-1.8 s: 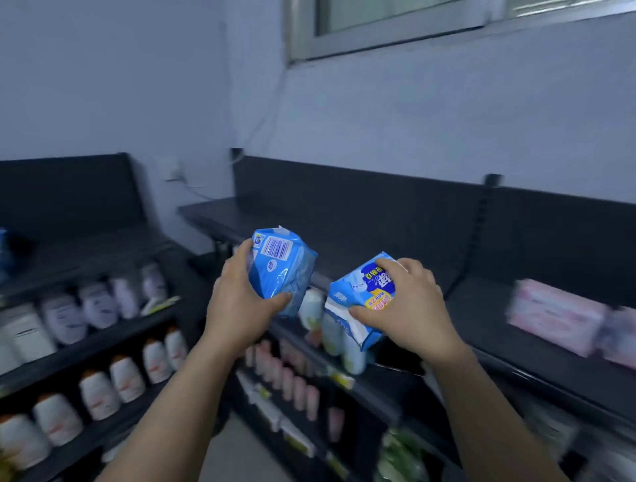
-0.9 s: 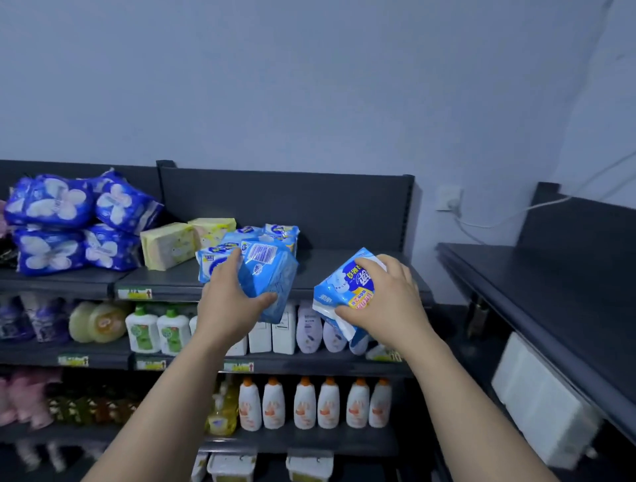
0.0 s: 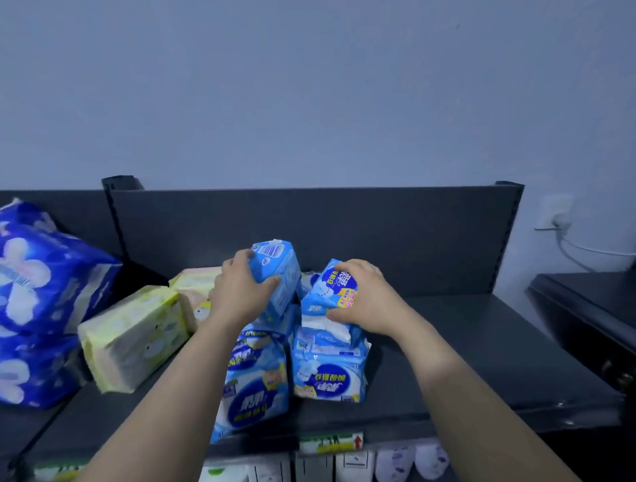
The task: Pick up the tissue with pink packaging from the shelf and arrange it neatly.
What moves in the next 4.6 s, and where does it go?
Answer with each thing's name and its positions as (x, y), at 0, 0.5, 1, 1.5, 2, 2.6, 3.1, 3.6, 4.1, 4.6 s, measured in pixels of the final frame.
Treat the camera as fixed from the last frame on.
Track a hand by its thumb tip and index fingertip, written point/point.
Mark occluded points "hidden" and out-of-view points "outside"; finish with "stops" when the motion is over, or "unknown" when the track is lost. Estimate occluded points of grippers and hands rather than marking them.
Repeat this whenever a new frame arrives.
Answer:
light blue tissue pack: (274, 275) (280, 278) (263, 283) stops
light blue tissue pack: (332, 298) (321, 294) (348, 299) stops
left hand: (277, 274)/(251, 253) (282, 264)/(269, 256) (344, 282)/(338, 275) outside unknown
right hand: (330, 313)/(336, 264) (311, 303)/(320, 259) (372, 312)/(384, 275) outside unknown

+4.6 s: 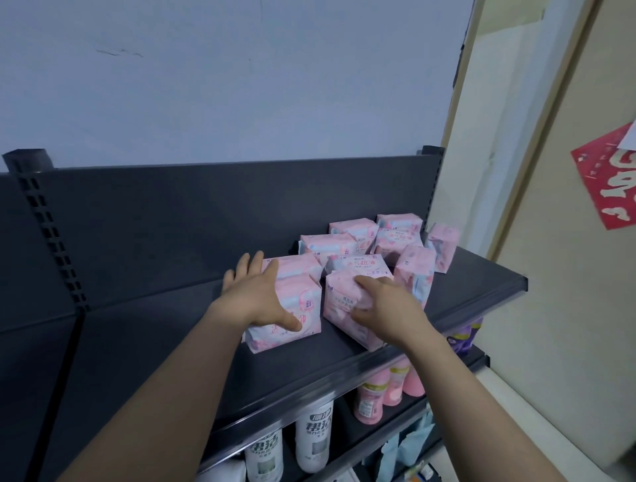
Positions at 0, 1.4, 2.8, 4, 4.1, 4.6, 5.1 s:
pair of pink tissue packs: (288, 302) outside hidden hidden hidden hidden hidden
pink tissue pack: (352, 306) outside hidden hidden hidden hidden hidden
left hand: (300, 324)/(273, 255) outside unknown
right hand: (353, 306)/(355, 272) outside unknown

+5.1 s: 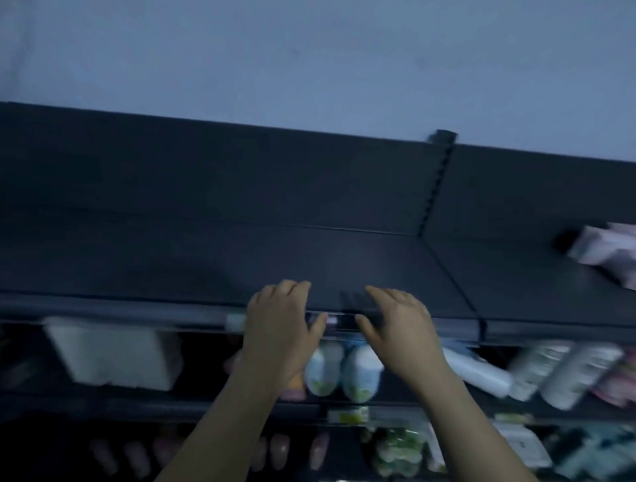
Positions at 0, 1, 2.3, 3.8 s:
pair of pink tissue packs: (606, 248) (606, 248) outside (608, 262)
left hand: (326, 310)/(308, 278) outside outside outside/(622, 243)
right hand: (358, 315)/(367, 285) outside outside outside

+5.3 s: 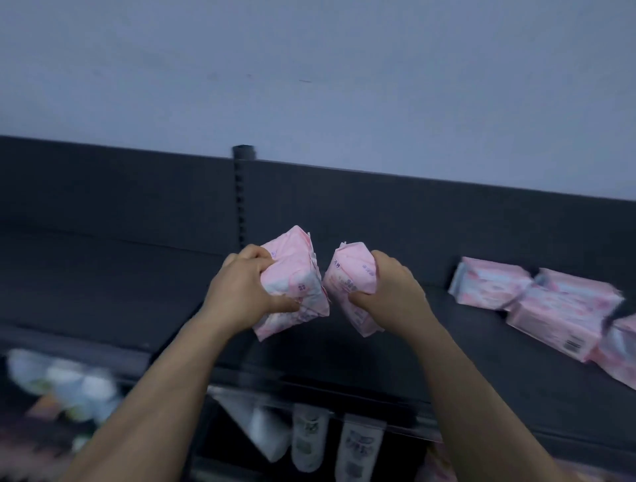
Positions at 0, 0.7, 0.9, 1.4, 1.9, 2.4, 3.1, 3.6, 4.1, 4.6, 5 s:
pair of pink tissue packs: (292, 280) outside outside outside outside outside outside outside outside hidden hidden
pink tissue pack: (353, 284) outside outside outside outside outside outside outside outside hidden hidden
left hand: (304, 304)/(286, 279) outside outside outside outside outside outside outside outside outside/(3, 316) (176, 407)/(210, 363)
right hand: (351, 291)/(365, 267) outside outside outside outside outside outside outside outside outside/(51, 325) (195, 481)/(256, 442)

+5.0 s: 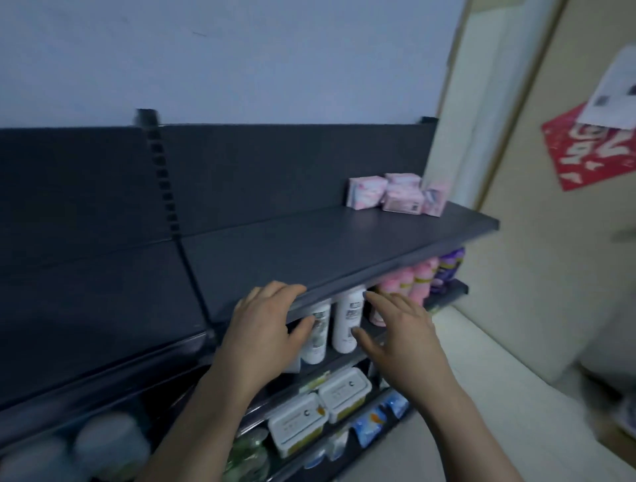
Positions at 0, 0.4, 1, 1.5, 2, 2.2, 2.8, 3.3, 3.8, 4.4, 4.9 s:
pair of pink tissue packs: (384, 197) (384, 197) (384, 197) (386, 199) (395, 202) (385, 197) (368, 202) (374, 201) (377, 198) (336, 208) (197, 364)
pair of pink tissue packs: (419, 190) (419, 190) (419, 190) (426, 193) (426, 197) (423, 197) (407, 192) (407, 193) (404, 192) (361, 195) (256, 296)
left hand: (313, 311)/(307, 280) (393, 242)/(388, 222) (404, 188)/(400, 180) (407, 184)/(400, 180) (425, 202)/(408, 190) (414, 195)/(396, 182) (391, 204)/(365, 176) (395, 204)/(371, 178) (395, 203)/(375, 174) (364, 218)/(334, 178) (280, 364)/(173, 322)
right hand: (354, 332)/(364, 298) (418, 266)/(426, 243) (443, 207)/(450, 195) (442, 189)/(429, 179) (442, 197)/(427, 183) (439, 200)/(426, 183) (416, 203)/(404, 173) (416, 203)/(407, 181) (414, 201)/(408, 182) (378, 209)/(373, 184) (295, 313)/(271, 268)

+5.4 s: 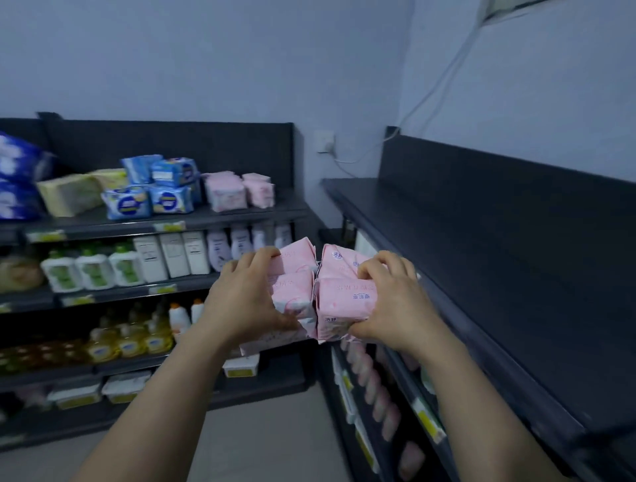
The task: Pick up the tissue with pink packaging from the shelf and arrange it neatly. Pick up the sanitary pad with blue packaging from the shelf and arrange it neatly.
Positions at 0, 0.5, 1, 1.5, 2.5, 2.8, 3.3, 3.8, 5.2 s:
pair of pink tissue packs: (289, 294) (250, 225) (232, 176) (224, 156) (225, 164) (221, 165) (221, 165) (221, 165) hidden
pair of pink tissue packs: (346, 294) (290, 223) (270, 180) (257, 161) (252, 169) (253, 168) (253, 168) (253, 168) hidden
left hand: (300, 319)/(279, 250) (263, 237)/(237, 194) (240, 185)/(221, 153) (229, 162)/(217, 137) (234, 161)/(225, 149) (228, 163)/(225, 158) (203, 184)/(200, 182) (126, 199)/(116, 192) outside
right hand: (351, 327)/(358, 278) (300, 235)/(299, 203) (273, 188)/(276, 165) (256, 164)/(258, 145) (248, 168)/(251, 149) (246, 164)/(246, 155) (219, 184)/(216, 176) (154, 196)/(148, 191) outside

